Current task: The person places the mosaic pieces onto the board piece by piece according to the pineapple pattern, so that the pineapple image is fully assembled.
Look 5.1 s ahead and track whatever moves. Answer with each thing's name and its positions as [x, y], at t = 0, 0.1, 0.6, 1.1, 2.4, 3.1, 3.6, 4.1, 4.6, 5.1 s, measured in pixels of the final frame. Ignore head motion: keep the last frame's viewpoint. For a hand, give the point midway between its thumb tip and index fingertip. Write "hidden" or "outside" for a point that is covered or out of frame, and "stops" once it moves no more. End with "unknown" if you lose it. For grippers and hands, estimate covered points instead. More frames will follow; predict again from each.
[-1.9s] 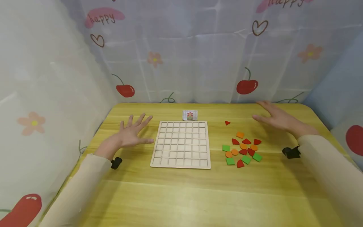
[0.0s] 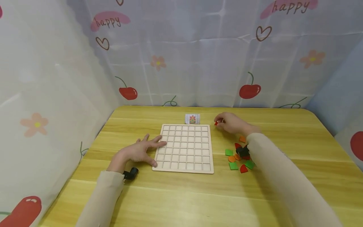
small red triangle tile: [216, 124] [211, 124] [190, 127] [185, 132] stops
red quarter-circle tile: [260, 146] [260, 146] [260, 146] [260, 146] [260, 146] [260, 146] [260, 146] [257, 143] [233, 133] [200, 131]
right hand: [217, 124] [212, 124] [192, 128] [186, 133] [224, 130] [257, 145] [261, 146] [259, 143] [235, 135] [203, 133]

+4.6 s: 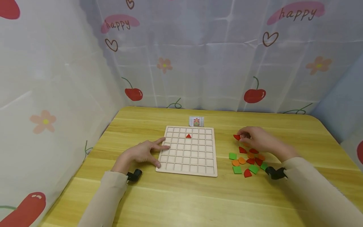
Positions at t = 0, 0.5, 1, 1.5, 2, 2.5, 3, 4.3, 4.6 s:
red quarter-circle tile: [237, 137] [205, 133] [182, 137] [181, 139] stops
right hand: [239, 139] [207, 136] [184, 138] [185, 141] [184, 140] [187, 140] [203, 142] [252, 143] [254, 143]

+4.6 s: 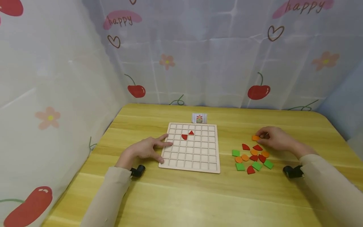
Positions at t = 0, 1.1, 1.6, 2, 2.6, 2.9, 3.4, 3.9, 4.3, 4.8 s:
orange square tile: [256, 138] [221, 129] [195, 133] [190, 137] stops
red quarter-circle tile: [258, 148] [258, 148] [258, 148] [258, 148] [258, 148] [258, 148] [258, 148] [258, 148] [256, 147] [265, 144]
right hand: [258, 139] [224, 131] [198, 134] [193, 138] [194, 137] [199, 136] [224, 137] [251, 140] [260, 147] [266, 141]

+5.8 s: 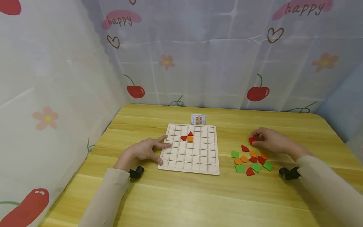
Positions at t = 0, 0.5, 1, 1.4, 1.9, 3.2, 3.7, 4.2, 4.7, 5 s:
red quarter-circle tile: [252, 141] [225, 135] [200, 137] [196, 138] stops
red quarter-circle tile: [245, 149] [245, 149] hidden hidden hidden [246, 144] [254, 140] [253, 139] [248, 139] [232, 134]
right hand: [252, 141] [226, 136] [200, 139] [196, 139] [196, 138] [246, 144] [254, 142] [253, 142] [248, 140] [233, 137]

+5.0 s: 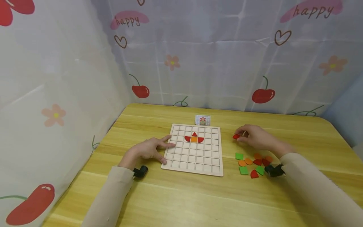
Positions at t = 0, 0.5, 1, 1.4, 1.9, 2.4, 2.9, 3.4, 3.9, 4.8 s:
red quarter-circle tile: [236, 136] [207, 134] [189, 141] [186, 145] stops
orange circle tile: [269, 159] [269, 159] [269, 159] [269, 159] [269, 159] [269, 159] [269, 159] [269, 159] [269, 159] [259, 154]
right hand: [237, 138] [208, 136] [189, 143] [188, 147] [187, 146] [196, 147] [220, 148] [248, 152] [268, 156] [259, 155]

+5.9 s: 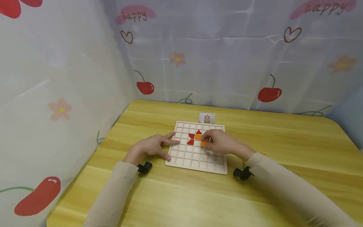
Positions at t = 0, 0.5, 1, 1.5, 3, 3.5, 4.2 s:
red quarter-circle tile: [271, 162] [271, 162] [271, 162] [271, 162] [274, 159] [275, 158] [271, 154]
right hand: [204, 144] [200, 143] [204, 143] [238, 142] [275, 158] [275, 156] [268, 155]

